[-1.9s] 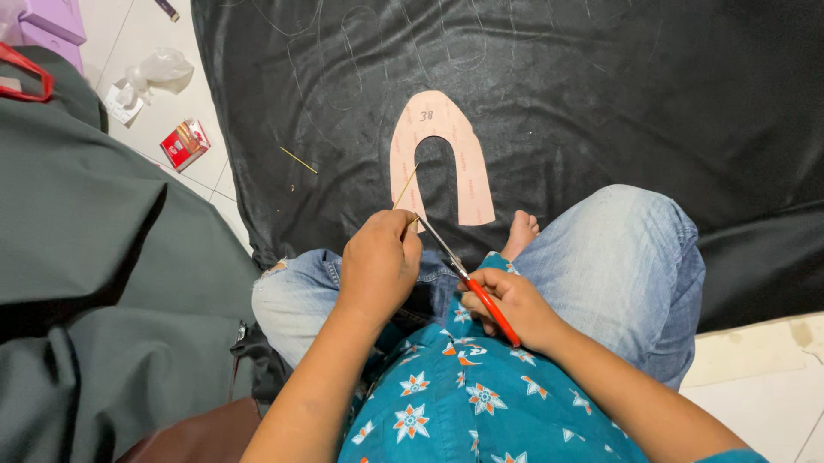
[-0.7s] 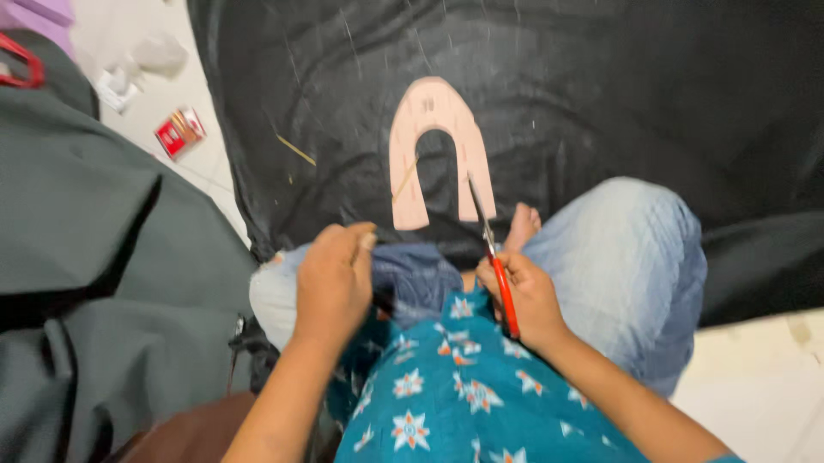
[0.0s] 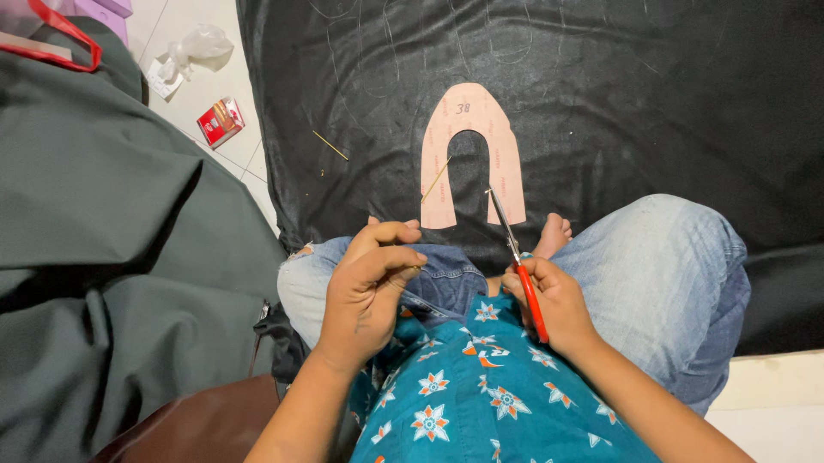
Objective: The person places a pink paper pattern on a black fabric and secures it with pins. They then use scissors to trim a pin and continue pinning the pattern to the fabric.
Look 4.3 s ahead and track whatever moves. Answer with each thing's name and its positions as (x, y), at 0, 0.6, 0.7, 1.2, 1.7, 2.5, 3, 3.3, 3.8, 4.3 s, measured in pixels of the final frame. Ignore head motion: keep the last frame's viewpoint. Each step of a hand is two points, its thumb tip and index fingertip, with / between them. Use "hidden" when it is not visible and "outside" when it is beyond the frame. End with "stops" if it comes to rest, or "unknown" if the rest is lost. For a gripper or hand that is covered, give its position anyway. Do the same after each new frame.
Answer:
thin gold pin-like rod: hidden hidden (410, 263) (407, 252) (433, 286) (503, 426) (490, 399) (483, 386) (471, 360) (426, 259)
left hand: (417, 267)/(422, 263) (414, 270)/(418, 264) (414, 268)/(419, 263) (417, 270)/(422, 260) (398, 259)/(415, 257) (495, 438)/(493, 453) unknown

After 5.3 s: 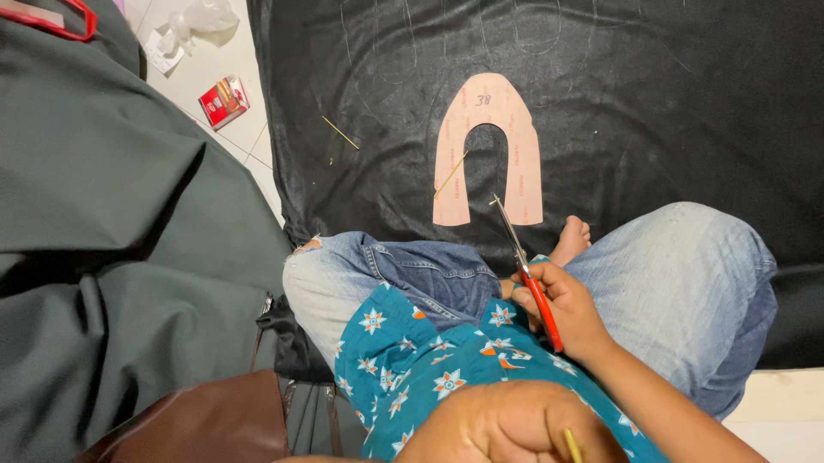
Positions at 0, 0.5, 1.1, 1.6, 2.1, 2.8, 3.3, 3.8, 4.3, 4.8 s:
red-handled scissors: (525, 270) (524, 269) (523, 268) (527, 268) (527, 268) (516, 279) (512, 285) stops
thin gold pin-like rod: hidden hidden (544, 388) (488, 316) (455, 273) (438, 250) (448, 240) stops
right hand: (517, 293)/(515, 283) (516, 292)/(513, 282) (517, 293)/(514, 281) (514, 292)/(514, 282) (515, 292)/(515, 281) (511, 308)/(508, 293) (505, 316)/(504, 298) stops

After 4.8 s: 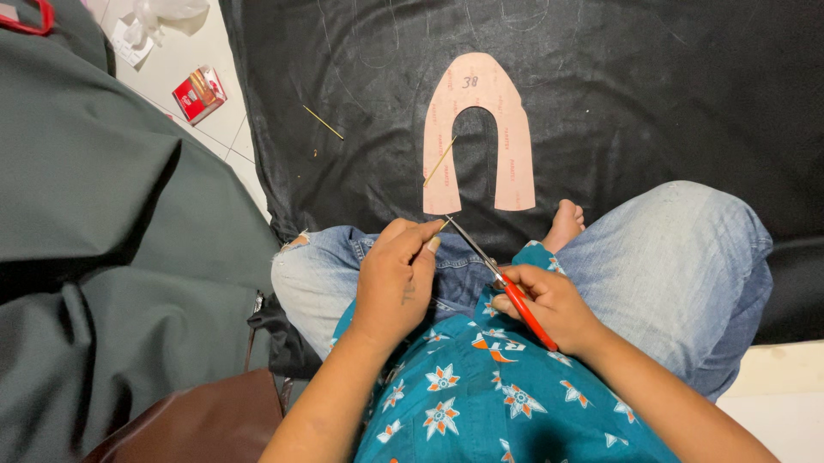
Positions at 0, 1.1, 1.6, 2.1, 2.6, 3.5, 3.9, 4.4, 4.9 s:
red-handled scissors: (500, 277) (494, 281) (497, 279) (514, 261) (571, 220) (784, 293) (790, 296) stops
thin gold pin-like rod: (433, 235) (430, 240) (441, 230) (440, 237) (482, 266) (476, 263) (561, 281) (604, 270) hidden
left hand: (434, 242)/(442, 223) (433, 240)/(436, 231) (440, 233)/(446, 220) (441, 242)/(440, 232) (482, 278)/(480, 263) (469, 246)/(475, 222) (509, 244)/(515, 252) (500, 238)/(522, 251) (450, 240)/(443, 227)
right hand: (498, 304)/(495, 289) (488, 310)/(497, 301) (487, 304)/(503, 298) (497, 297)/(499, 271) (515, 255)/(514, 222) (752, 304)/(782, 325) (572, 311)/(575, 270) (595, 272)/(579, 258) (528, 168)/(525, 161)

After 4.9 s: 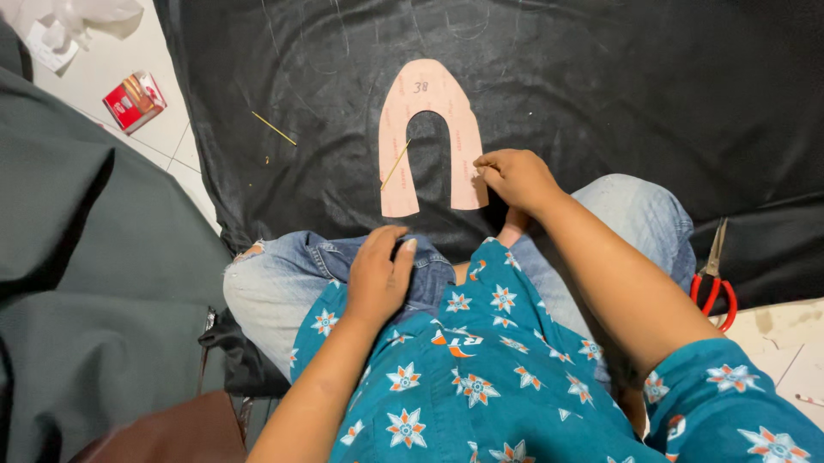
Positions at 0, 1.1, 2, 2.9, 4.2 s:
thin gold pin-like rod: hidden (446, 272) (443, 263) (422, 293) hidden
left hand: (410, 242)/(403, 230) (277, 212)/(384, 154) (282, 214)/(392, 162) (297, 214)/(413, 165) (356, 221)/(422, 182)
right hand: (481, 169)/(477, 163) (441, 278)/(421, 265) (431, 265)/(417, 255) (412, 299)/(394, 283) (432, 260)/(424, 258)

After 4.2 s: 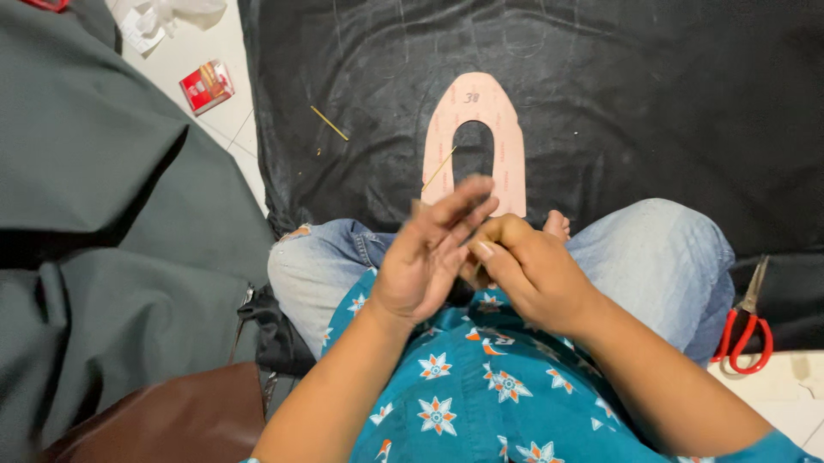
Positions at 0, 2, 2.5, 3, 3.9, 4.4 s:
thin gold pin-like rod: hidden (435, 105) (420, 125) (433, 161) (467, 196) (470, 198)
blue lighter: hidden hidden (468, 284) (489, 207) (506, 247) (509, 245)
left hand: (419, 207)/(479, 181) (433, 87)/(443, 91) (402, 111)/(415, 111) (416, 156)/(426, 146) (458, 182)/(467, 186) (461, 184)/(470, 189)

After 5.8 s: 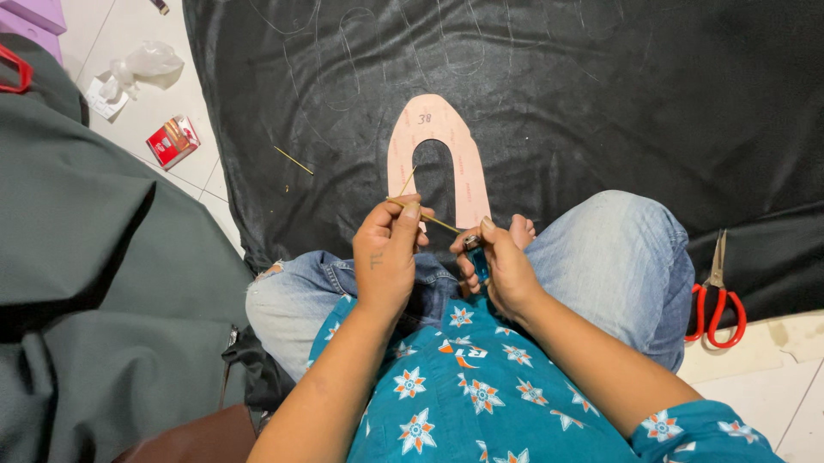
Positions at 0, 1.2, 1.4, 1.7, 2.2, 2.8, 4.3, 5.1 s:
thin gold pin-like rod: (424, 216) (422, 211) (422, 213) (421, 212) (372, 187) (400, 207) (502, 162) (434, 247)
left hand: (413, 207)/(422, 201) (412, 200)/(422, 209) (411, 199)/(421, 208) (411, 200)/(421, 204) (363, 181)/(372, 176) (388, 200)/(391, 196) (422, 245)/(419, 219) (315, 197)/(405, 162)
right hand: (486, 220)/(460, 250) (475, 221)/(460, 239) (474, 222)/(460, 240) (472, 223)/(457, 243) outside (404, 237)/(411, 207) (495, 164)/(491, 163) (417, 253)/(406, 242)

